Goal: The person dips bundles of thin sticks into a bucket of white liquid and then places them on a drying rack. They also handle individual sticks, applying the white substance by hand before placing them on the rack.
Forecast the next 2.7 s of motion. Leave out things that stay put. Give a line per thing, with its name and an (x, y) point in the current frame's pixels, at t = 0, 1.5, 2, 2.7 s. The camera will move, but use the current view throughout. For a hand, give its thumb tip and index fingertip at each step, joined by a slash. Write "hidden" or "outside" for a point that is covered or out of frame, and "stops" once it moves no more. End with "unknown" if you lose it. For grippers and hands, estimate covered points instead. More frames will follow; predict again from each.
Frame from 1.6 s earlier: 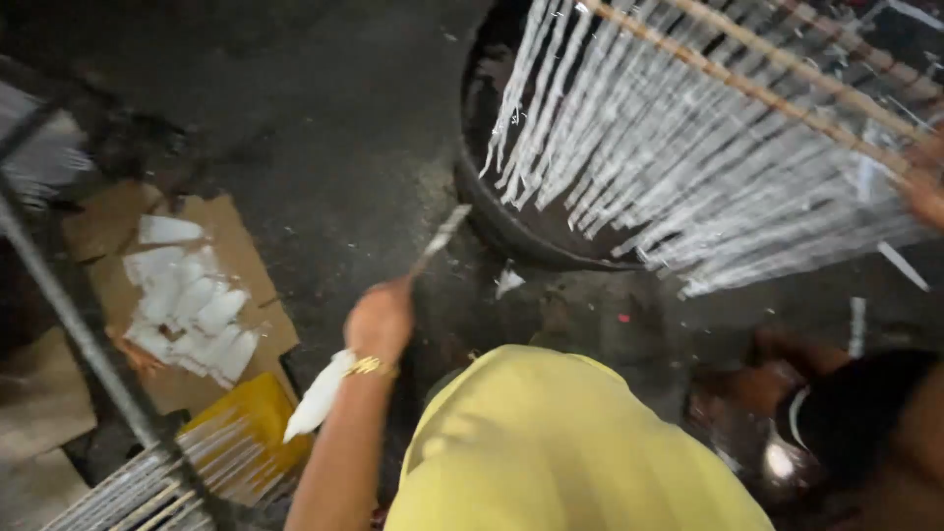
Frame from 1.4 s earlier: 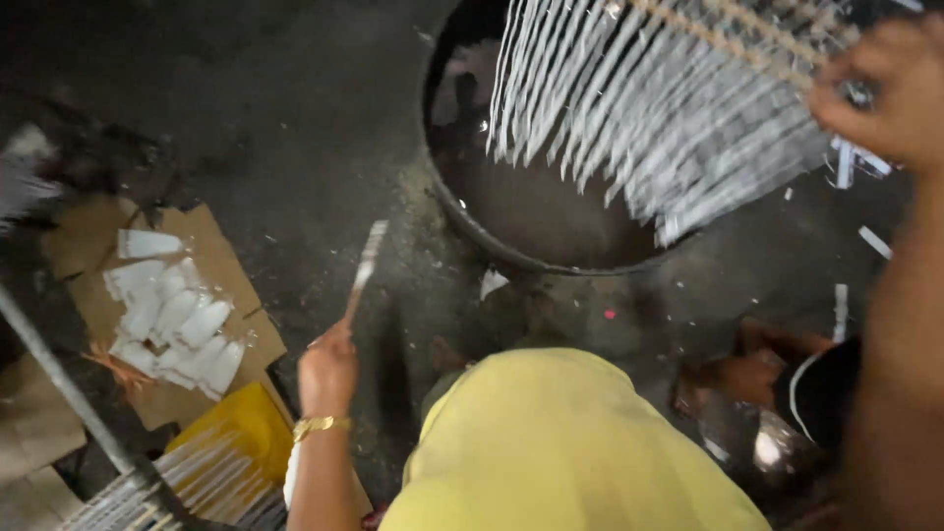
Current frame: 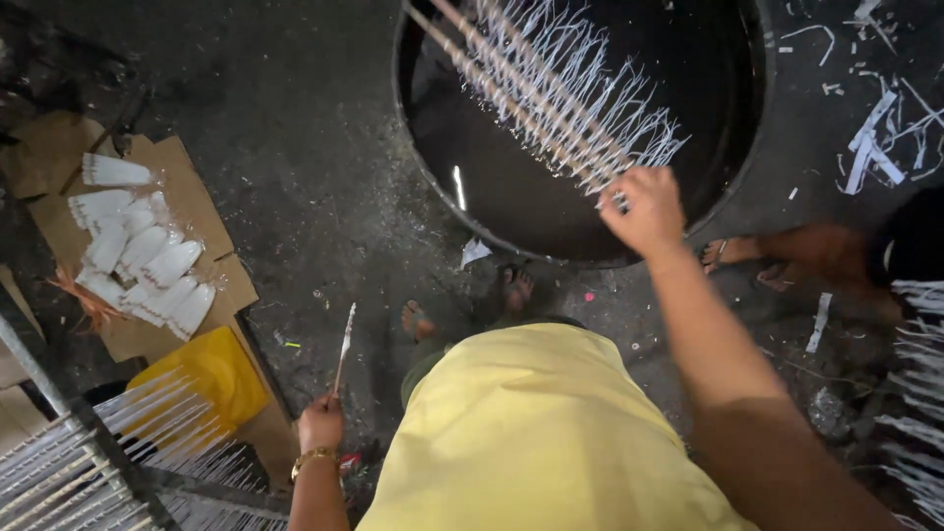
wax-coated wooden stick: (344, 351) (366, 364) (368, 367) (348, 319)
bundle of wooden rods with hanging white wicks: (524, 91) (548, 78) (557, 79) (556, 86)
left hand: (333, 398)/(338, 392) (357, 411)/(362, 409) (358, 415)/(361, 410) (344, 378)/(346, 368)
right hand: (606, 198)/(610, 196) (628, 172)/(632, 166) (630, 172)/(638, 167) (620, 177)/(629, 170)

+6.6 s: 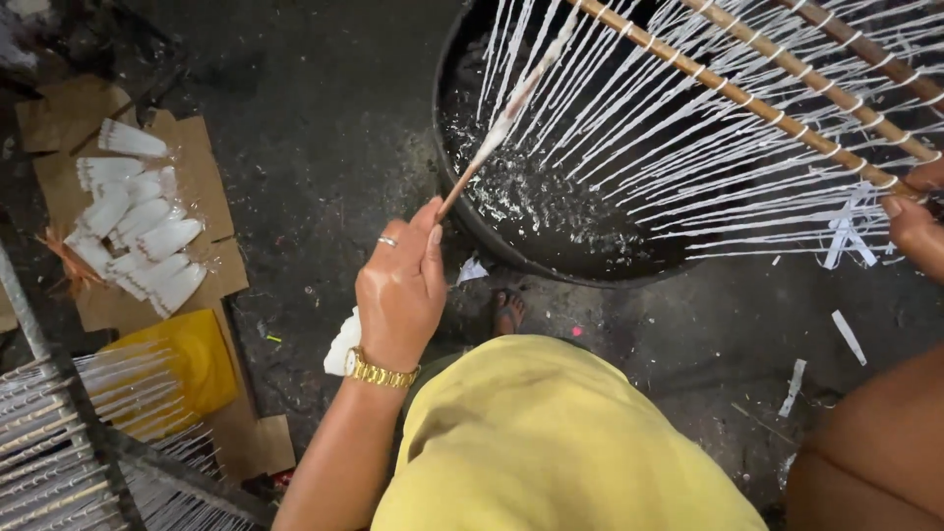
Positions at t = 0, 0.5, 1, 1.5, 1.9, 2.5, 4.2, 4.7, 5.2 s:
wax-coated wooden stick: (506, 118) (546, 97) (495, 169) (554, 182) (596, 134) (536, 231) (494, 58) (486, 132) (554, 244)
bundle of wooden rods with hanging white wicks: hidden hidden hidden (717, 81) (717, 77) (733, 79) hidden hidden (750, 83)
left hand: (434, 235)/(435, 202) (487, 176)/(487, 149) (453, 227)/(455, 225) (477, 266)/(484, 235) (521, 207)/(525, 182) (468, 280)/(478, 276) (431, 166)/(436, 137) (447, 190)/(450, 178) (481, 290)/(498, 278)

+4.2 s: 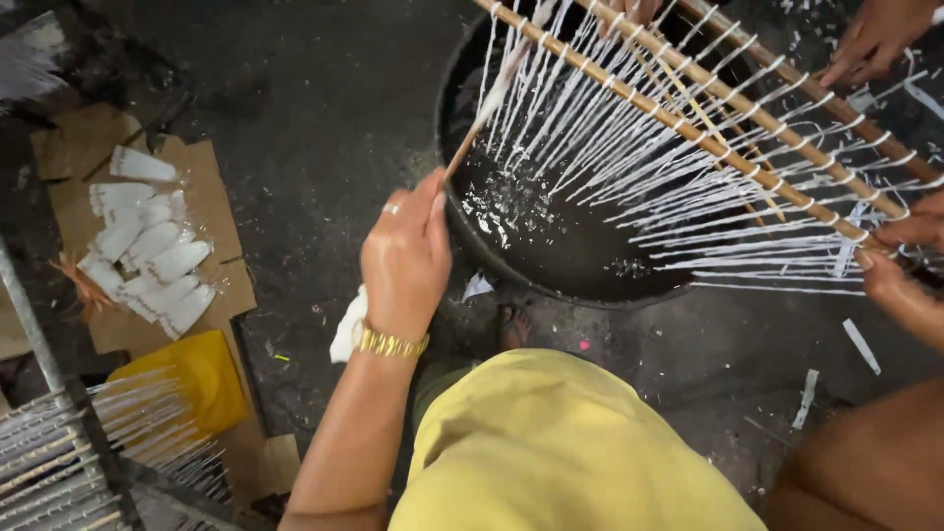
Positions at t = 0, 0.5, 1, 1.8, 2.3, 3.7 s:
wax-coated wooden stick: (496, 96) (489, 158) (559, 267) (645, 258) (599, 281) (679, 262)
bundle of wooden rods with hanging white wicks: hidden hidden (749, 110) (717, 107) (720, 104) (717, 98)
left hand: (436, 201)/(440, 172) (451, 215)/(454, 203) (487, 314)/(504, 300) (581, 289)/(587, 272) (519, 326)/(527, 326) (586, 305)/(602, 275)

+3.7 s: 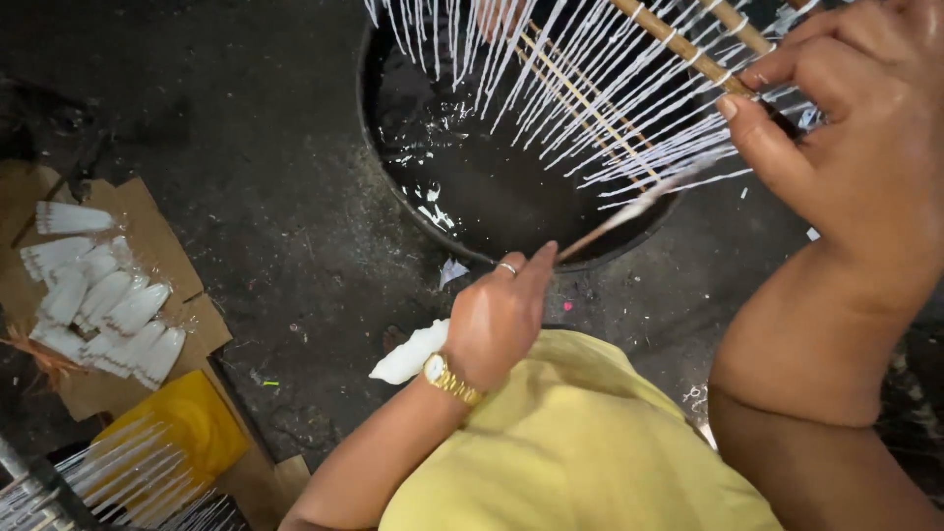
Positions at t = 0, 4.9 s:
wax-coated wooden stick: (622, 215) outside
left hand: (539, 277)/(549, 243) outside

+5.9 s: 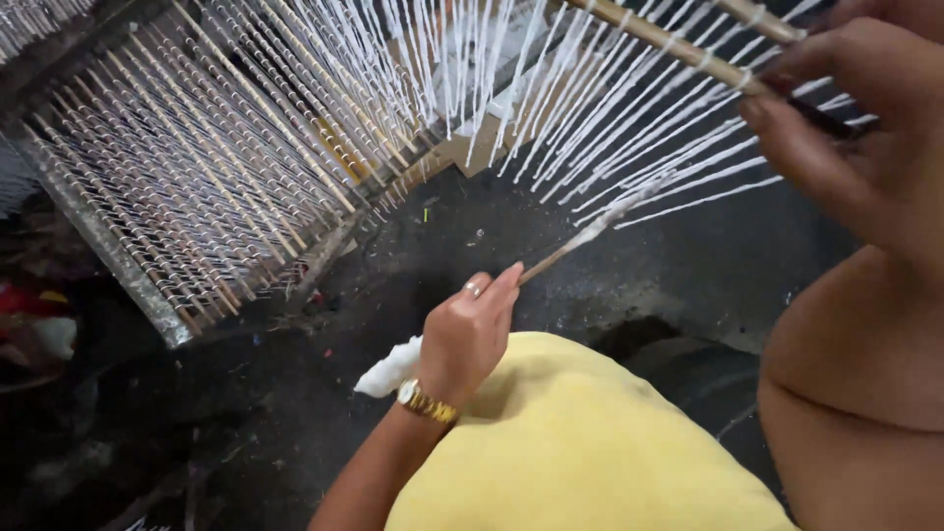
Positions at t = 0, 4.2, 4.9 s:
wax-coated wooden stick: (594, 229) (308, 99) (231, 137)
bundle of wooden rods with hanging white wicks: (642, 52) outside outside
left hand: (509, 292)/(514, 265) (279, 159)/(292, 157) (218, 213)/(219, 199)
right hand: (750, 100)/(775, 70) outside outside

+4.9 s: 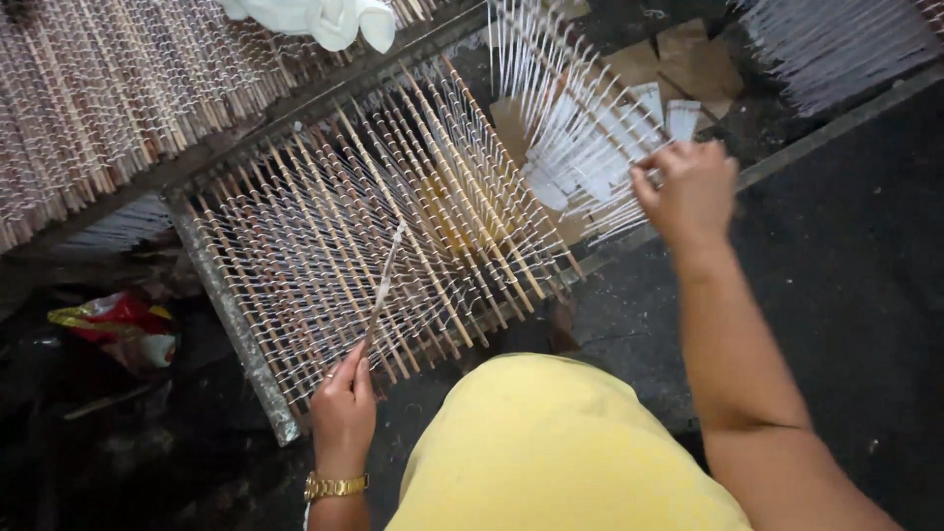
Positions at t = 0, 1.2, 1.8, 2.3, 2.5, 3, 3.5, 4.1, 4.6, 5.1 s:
wax-coated wooden stick: (383, 286) (365, 294) (360, 257) (417, 242) (469, 223) (659, 151) (716, 116) (738, 102) (730, 103) (752, 100)
bundle of wooden rods with hanging white wicks: (583, 96) (526, 138) (528, 141) (528, 149) stops
left hand: (363, 368)/(362, 344) (341, 368)/(339, 348) (334, 337)/(334, 317) (375, 321)/(379, 299) (431, 292)/(433, 272) (642, 206)/(638, 194) (708, 164)/(694, 152) (729, 148)/(716, 135) (725, 153)/(712, 140) (743, 146)/(732, 132)
right hand: (631, 171)/(650, 165) (560, 221)/(567, 218) (597, 242)/(603, 244) (599, 294)/(598, 285) (639, 266)/(634, 269) outside outside (925, 31)/(913, 27) (900, 58)/(911, 47) (884, 69)/(892, 61)

